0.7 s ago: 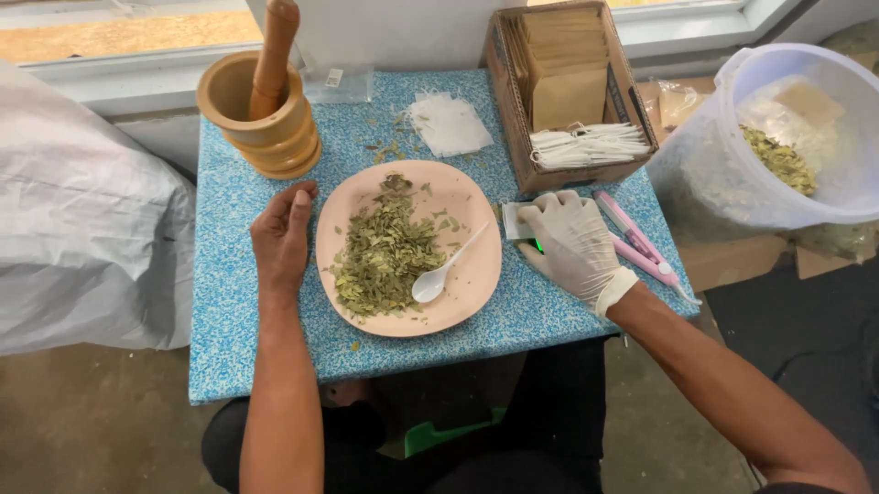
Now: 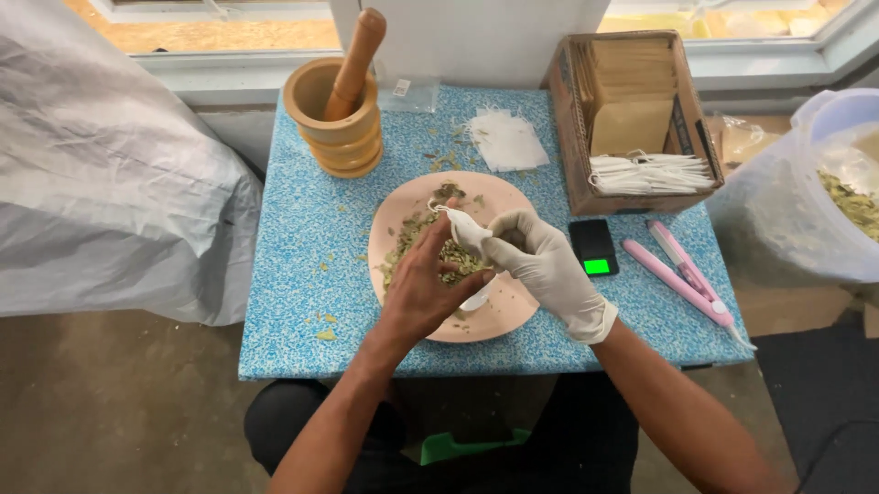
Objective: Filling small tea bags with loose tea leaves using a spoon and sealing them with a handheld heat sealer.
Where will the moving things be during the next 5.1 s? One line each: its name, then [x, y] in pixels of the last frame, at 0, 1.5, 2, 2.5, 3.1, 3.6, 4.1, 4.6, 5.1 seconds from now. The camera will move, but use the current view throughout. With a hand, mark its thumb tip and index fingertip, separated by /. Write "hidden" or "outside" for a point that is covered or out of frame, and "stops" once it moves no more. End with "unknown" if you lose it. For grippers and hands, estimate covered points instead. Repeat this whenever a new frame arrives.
white drawstring tea bag: [468, 231] [408, 231] [419, 237] [422, 239] [424, 243] [441, 253] [443, 252] [430, 241] [486, 250]
white plastic spoon: [481, 295] [539, 245] [504, 252] [525, 250] [511, 257] [510, 227] [480, 217] [476, 250] [478, 249]
left hand: [496, 277]/[453, 209] [420, 246]/[401, 202] [424, 257]/[409, 208] [428, 260]/[413, 214] [428, 267]/[417, 217] [442, 280]/[436, 225] [443, 278]/[433, 226] [451, 266]/[417, 218] [494, 302]/[461, 231]
right hand: [482, 245]/[484, 236] [565, 233]/[577, 235] [535, 242]/[534, 242] [556, 240]/[556, 233] [540, 239]/[536, 238] [549, 215]/[540, 209] [512, 193]/[519, 202] [496, 260]/[495, 250] [487, 265]/[496, 251]

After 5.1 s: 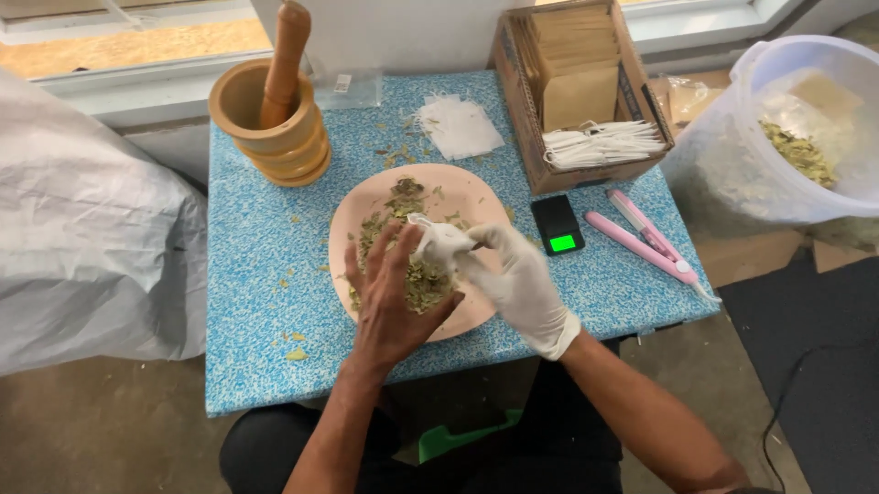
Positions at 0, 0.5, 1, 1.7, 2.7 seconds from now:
white drawstring tea bag: [444, 243] [547, 209] [558, 213] [558, 213] [538, 205]
left hand: [460, 295]/[414, 227] [336, 244]/[269, 202] [344, 235]/[301, 195] [311, 204]/[322, 192] [318, 208]/[322, 194]
right hand: [446, 259]/[454, 243] [561, 211]/[563, 210] [618, 171]/[599, 140] [552, 175]/[541, 161] [547, 214]/[555, 209]

